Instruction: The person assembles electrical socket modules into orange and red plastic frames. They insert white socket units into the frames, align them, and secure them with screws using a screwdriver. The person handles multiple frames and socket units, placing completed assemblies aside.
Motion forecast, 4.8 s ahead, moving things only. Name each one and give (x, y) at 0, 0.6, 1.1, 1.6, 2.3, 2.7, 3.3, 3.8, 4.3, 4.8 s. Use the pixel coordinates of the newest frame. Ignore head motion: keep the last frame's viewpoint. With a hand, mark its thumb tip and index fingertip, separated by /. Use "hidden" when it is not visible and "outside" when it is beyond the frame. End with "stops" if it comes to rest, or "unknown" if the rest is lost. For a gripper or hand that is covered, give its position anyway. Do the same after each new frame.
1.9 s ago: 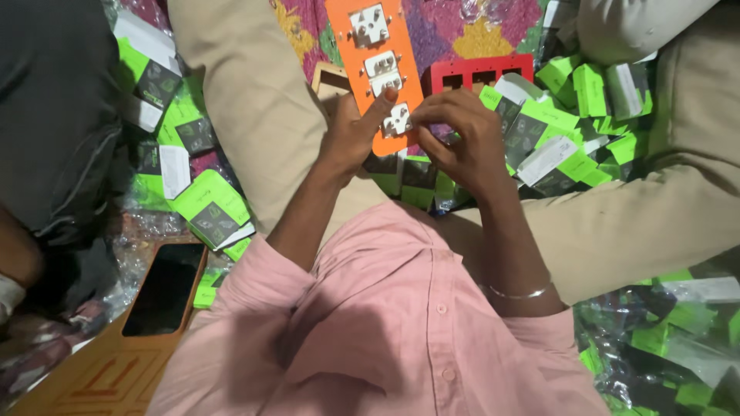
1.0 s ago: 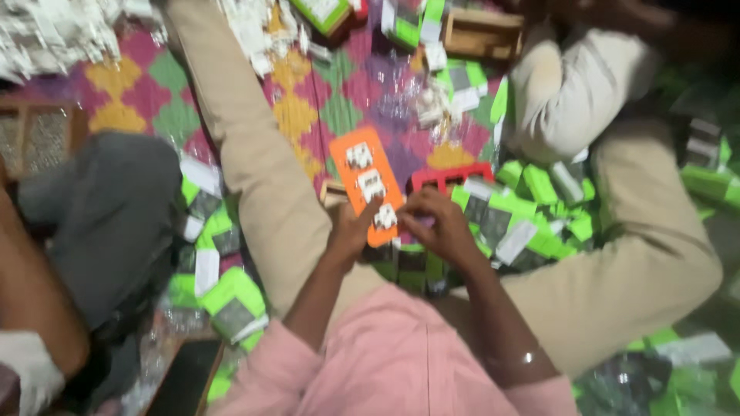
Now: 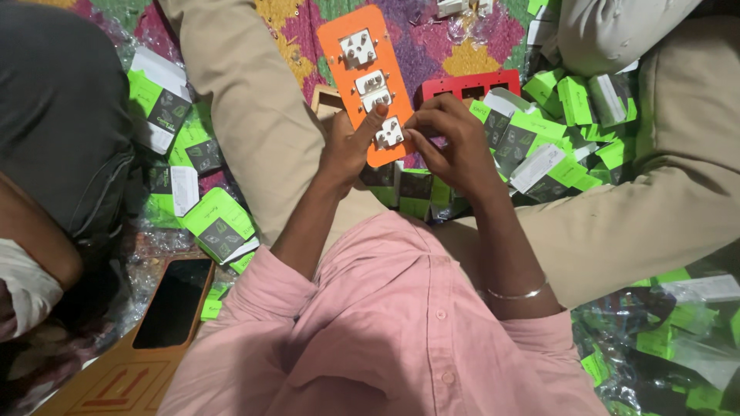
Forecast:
left hand: (383, 106)/(393, 111) (392, 115)/(394, 125) (394, 117)/(399, 129) (388, 111)/(395, 115) (385, 109)/(393, 117) (384, 109)/(392, 117) (385, 105)/(391, 112) (383, 108)/(392, 113) (383, 110)/(391, 115) (387, 112)/(392, 121)

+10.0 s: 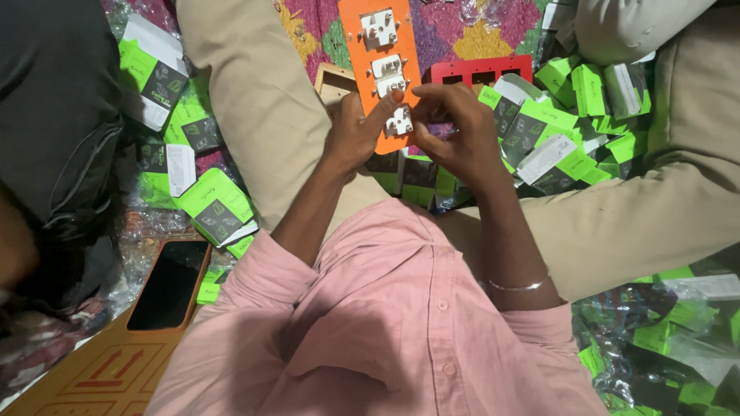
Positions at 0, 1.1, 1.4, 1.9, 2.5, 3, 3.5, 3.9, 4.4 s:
orange faceplate with white sockets and switches: (384, 68) (386, 66) (367, 59) (181, 22) (128, 24) (127, 25) (318, 39) (370, 67) (377, 67)
left hand: (397, 94)/(403, 102) (399, 94)/(406, 102) (384, 82)/(381, 94) (216, 30)/(217, 24) (167, 32)/(183, 34) (165, 32)/(191, 41) (346, 57)/(351, 85) (392, 88)/(398, 96) (395, 91)/(400, 105)
right hand: (416, 123)/(417, 93) (417, 128)/(419, 77) (435, 98)/(444, 62) (371, 57)/(375, 51) outside outside (416, 64)/(417, 61) (429, 111)/(430, 97) (426, 121)/(417, 104)

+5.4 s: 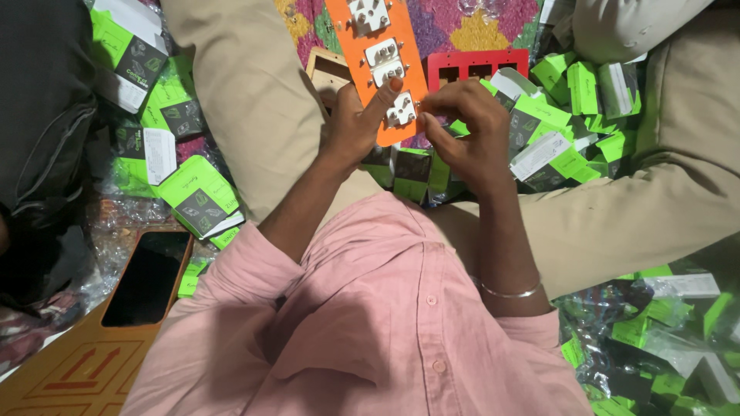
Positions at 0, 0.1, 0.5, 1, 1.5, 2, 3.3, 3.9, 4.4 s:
orange faceplate with white sockets and switches: (379, 58) (378, 57) (374, 55) (375, 54) (377, 58) (374, 52) (424, 81) (372, 88) (366, 94)
wooden box with orange sides: (338, 77) (338, 77) (338, 77) (338, 77) (338, 77) (338, 77) (338, 77) (366, 114) (364, 118)
left hand: (397, 81)/(403, 90) (396, 82)/(402, 89) (392, 80)/(399, 87) (392, 80)/(398, 89) (394, 81)/(397, 96) (393, 77)/(393, 96) (375, 104)/(359, 19) (334, 91)/(330, 46) (327, 96)/(324, 52)
right hand: (424, 117)/(428, 104) (424, 120)/(426, 93) (424, 120)/(425, 96) (429, 125)/(422, 103) (424, 124)/(422, 106) (423, 123)/(425, 99) (480, 91)/(475, 80) (393, 130)/(419, 72) (395, 136)/(405, 75)

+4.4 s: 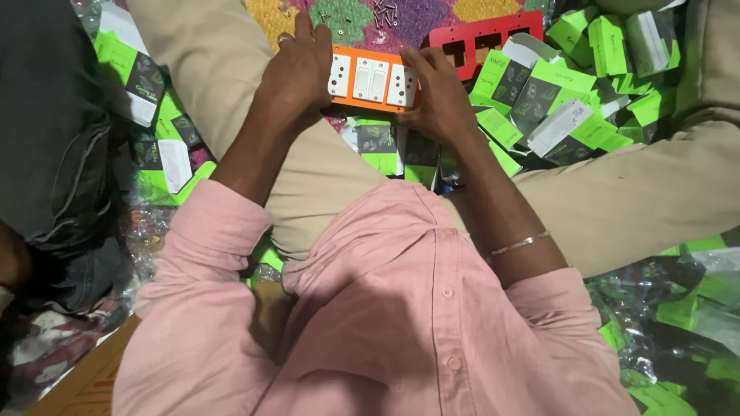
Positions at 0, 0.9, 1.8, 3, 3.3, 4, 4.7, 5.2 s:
orange faceplate with white sockets and switches: (368, 80) (399, 91) (372, 72) (411, 116) (378, 146) (385, 141) (364, 90) (373, 71)
wooden box with orange sides: (365, 105) (374, 82) (344, 77) (338, 52) (353, 57) (350, 58) (322, 51) (345, 84)
left hand: (329, 86)/(320, 41) (352, 142)/outside (311, 30)/(360, 28) (331, 69)/(346, 41) (327, 56)/(389, 41) (265, 65)/(369, 13) (253, 75)/(343, 16) (296, 68)/(363, 30)
right hand: (402, 120)/(406, 54) (436, 153)/(488, 59) (381, 149)/(382, 106) (444, 102)/(406, 134) (381, 166)/(387, 84) (399, 194)/(424, 104) (355, 147)/(411, 82) (357, 133)/(404, 51)

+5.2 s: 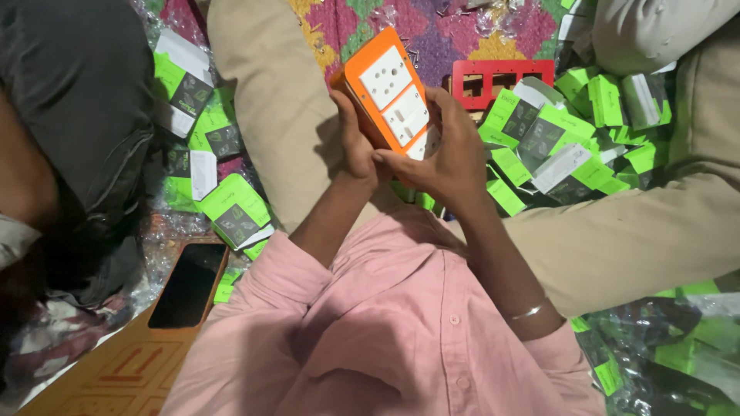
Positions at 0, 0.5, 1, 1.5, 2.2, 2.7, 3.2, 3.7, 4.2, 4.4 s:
orange faceplate with white sockets and switches: (397, 105) (416, 111) (428, 108) (417, 112) (437, 113) (442, 119) (426, 118) (423, 120) (447, 130) (443, 131)
wooden box with orange sides: (370, 114) (397, 131) (438, 72) (427, 87) (442, 83) (446, 92) (430, 89) (428, 94) (444, 139) (440, 140)
left hand: (328, 97)/(389, 70) (368, 78)/(389, 72) (361, 90)/(369, 47) (336, 68)/(360, 48) (376, 79)/(380, 74) (391, 82)/(399, 80) (374, 67)/(380, 57) (377, 68)/(395, 87) (383, 116)/(397, 107) (380, 118)/(392, 111)
right hand: (377, 158)/(426, 90) (414, 154)/(443, 92) (492, 135)/(495, 88) (485, 133)/(495, 83) (520, 83)/(501, 75) (516, 85)/(501, 79) (445, 165)/(482, 75) (457, 163)/(472, 94) (482, 177)/(492, 105) (474, 179)/(488, 98)

